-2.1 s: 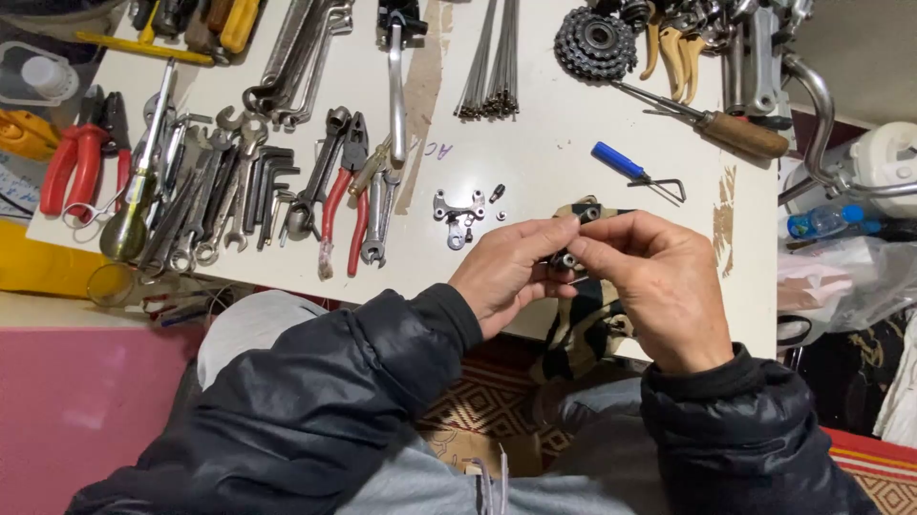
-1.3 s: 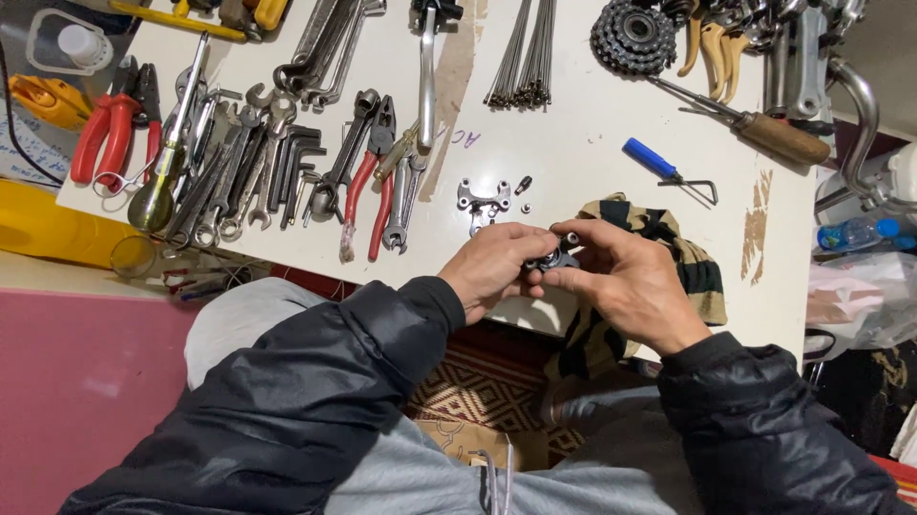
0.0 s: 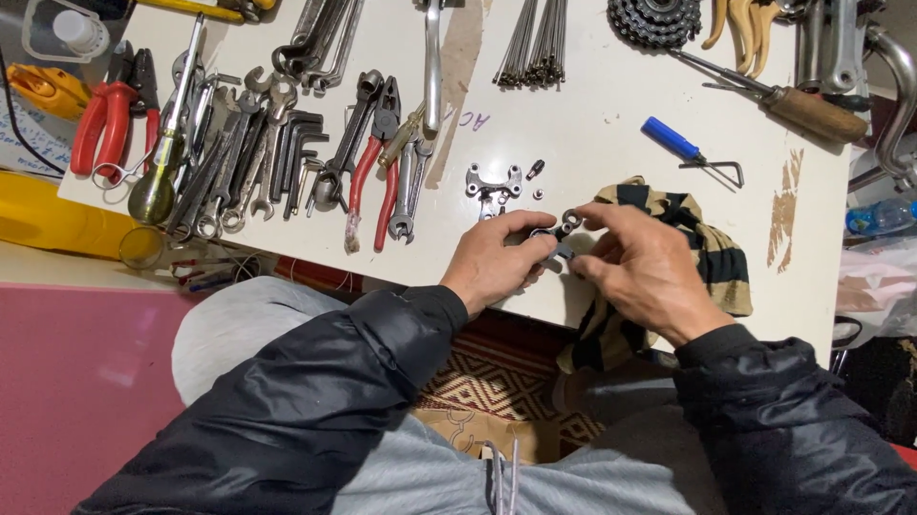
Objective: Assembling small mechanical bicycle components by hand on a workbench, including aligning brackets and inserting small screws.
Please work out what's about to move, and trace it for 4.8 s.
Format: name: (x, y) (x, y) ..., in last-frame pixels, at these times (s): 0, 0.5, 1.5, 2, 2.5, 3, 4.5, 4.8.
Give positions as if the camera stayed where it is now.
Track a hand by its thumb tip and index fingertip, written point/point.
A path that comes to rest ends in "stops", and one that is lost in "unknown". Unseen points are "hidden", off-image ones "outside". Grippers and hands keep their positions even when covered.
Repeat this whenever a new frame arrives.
small black ring seal: (570, 219) (574, 218) (595, 217) (607, 222) (605, 230) (599, 230) (577, 238) (569, 242)
left hand: (552, 238)/(551, 226) (544, 252)/(552, 222) (543, 250)/(550, 227) (546, 237)/(546, 223) (547, 237)/(553, 229) (590, 233)/(596, 217) (569, 234)/(575, 227) (560, 239)/(570, 227)
right hand: (576, 266)/(575, 213) (607, 241)/(605, 227) (595, 217)/(593, 205) (608, 233)/(609, 207) (596, 243)/(602, 220) (597, 246)/(597, 225) (575, 251)/(585, 230) (568, 260)/(577, 240)

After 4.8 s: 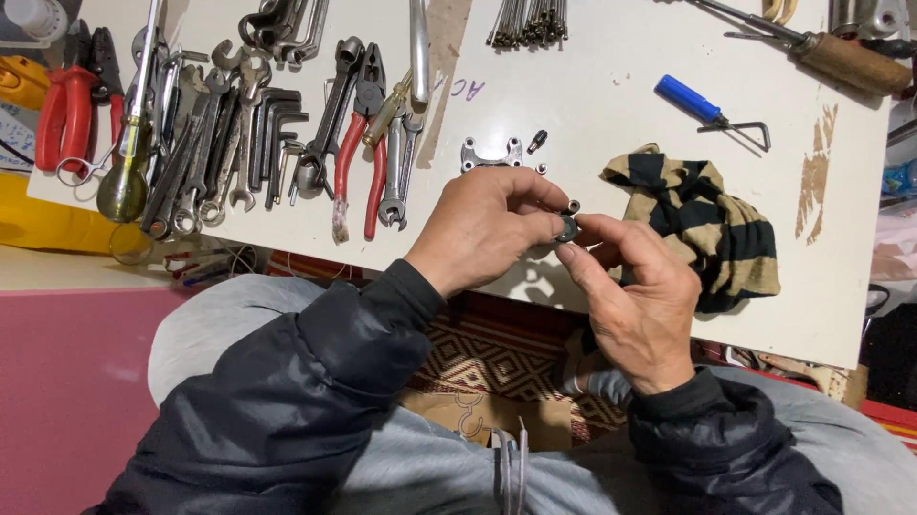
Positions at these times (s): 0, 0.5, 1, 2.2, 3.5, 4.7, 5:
left hand: (556, 224)/(567, 209) (546, 218)/(555, 205) (543, 216)/(553, 205) (544, 215)/(551, 204) (543, 218)/(550, 211) (547, 222)/(540, 211) (547, 221)/(538, 214)

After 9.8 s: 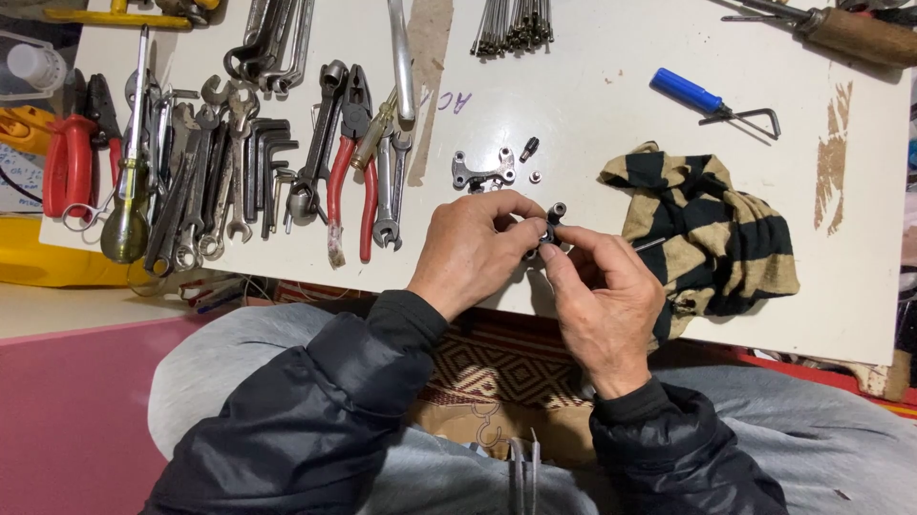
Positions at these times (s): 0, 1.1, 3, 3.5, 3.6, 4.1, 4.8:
left hand: (540, 222)/(542, 217) (520, 210)/(528, 209) unknown
right hand: (550, 241)/(559, 227) (648, 272)/(670, 236) (659, 223)/(671, 183) (663, 222)/(676, 177) (665, 222)/(677, 179) (662, 227)/(660, 200) (580, 188)/(570, 178)

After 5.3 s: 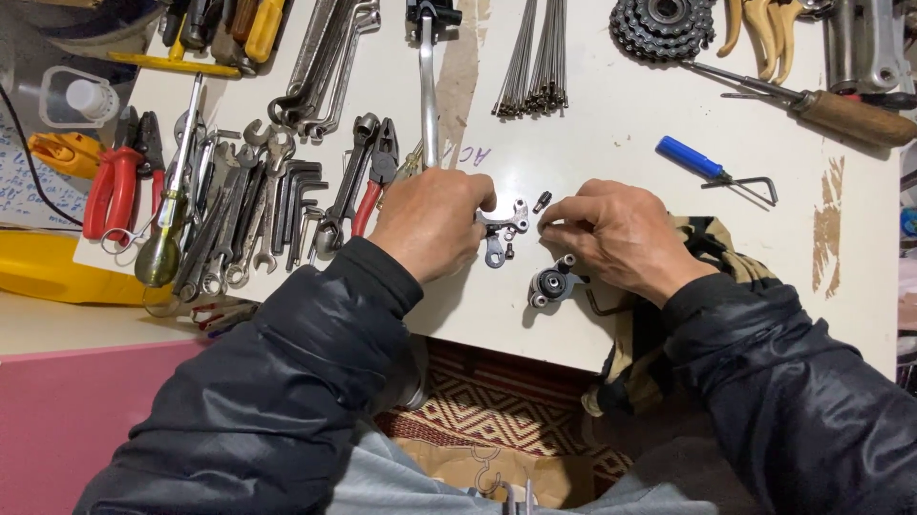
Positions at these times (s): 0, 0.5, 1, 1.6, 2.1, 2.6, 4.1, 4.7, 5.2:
dark metal caliper lever arm: (494, 250) (494, 250) (496, 255) (496, 257) (491, 254) (496, 253) (623, 254) (596, 286) (582, 292)
small silver nut: (542, 227) (575, 234) (605, 240) (604, 242) hidden hidden hidden (619, 251) (619, 251)
left hand: (476, 223)/(483, 210) (483, 234)/(489, 222) (486, 237)/(486, 229) (487, 234)/(486, 228) (483, 230)/(485, 228) (487, 225)/(489, 225) (608, 267)/(621, 273) (592, 263)/(590, 272) (554, 262)/(561, 269)
right hand: (549, 229)/(541, 218) (588, 236)/(581, 230) (613, 249)/(603, 230) (625, 244)/(616, 230) (614, 253)/(605, 238) (617, 251)/(612, 237) (623, 284)/(621, 265) (603, 309)/(620, 293) (595, 317)/(600, 304)

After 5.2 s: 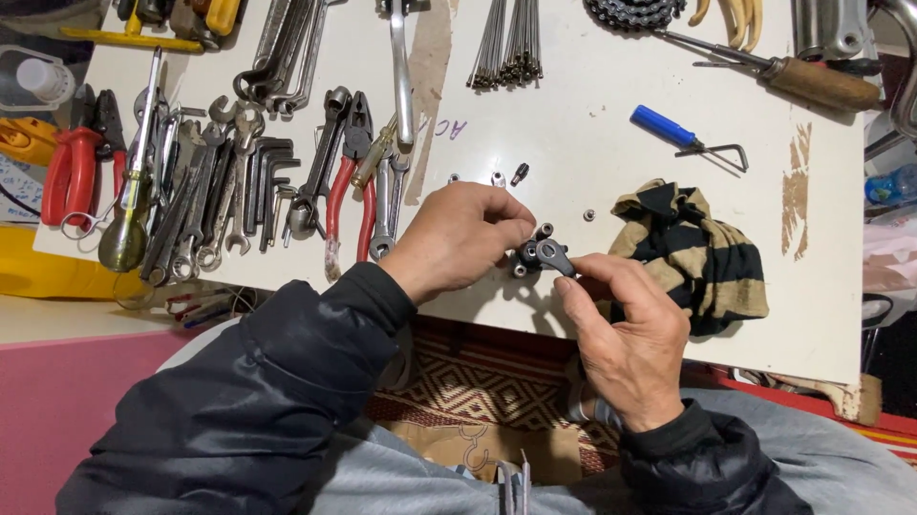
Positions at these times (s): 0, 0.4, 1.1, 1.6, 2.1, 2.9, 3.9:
left hand: (526, 227)/(534, 235) (520, 229)/(524, 225) (524, 234)/(528, 233) (526, 237)/(530, 234) (525, 239)/(531, 238) (523, 227)/(532, 230) (519, 288)/(550, 209)
right hand: (567, 279)/(572, 267) (551, 275)/(562, 263) (547, 274)/(555, 263) (550, 275)/(556, 262) (550, 276)/(557, 262) (561, 275)/(568, 262) (581, 274)/(558, 274)

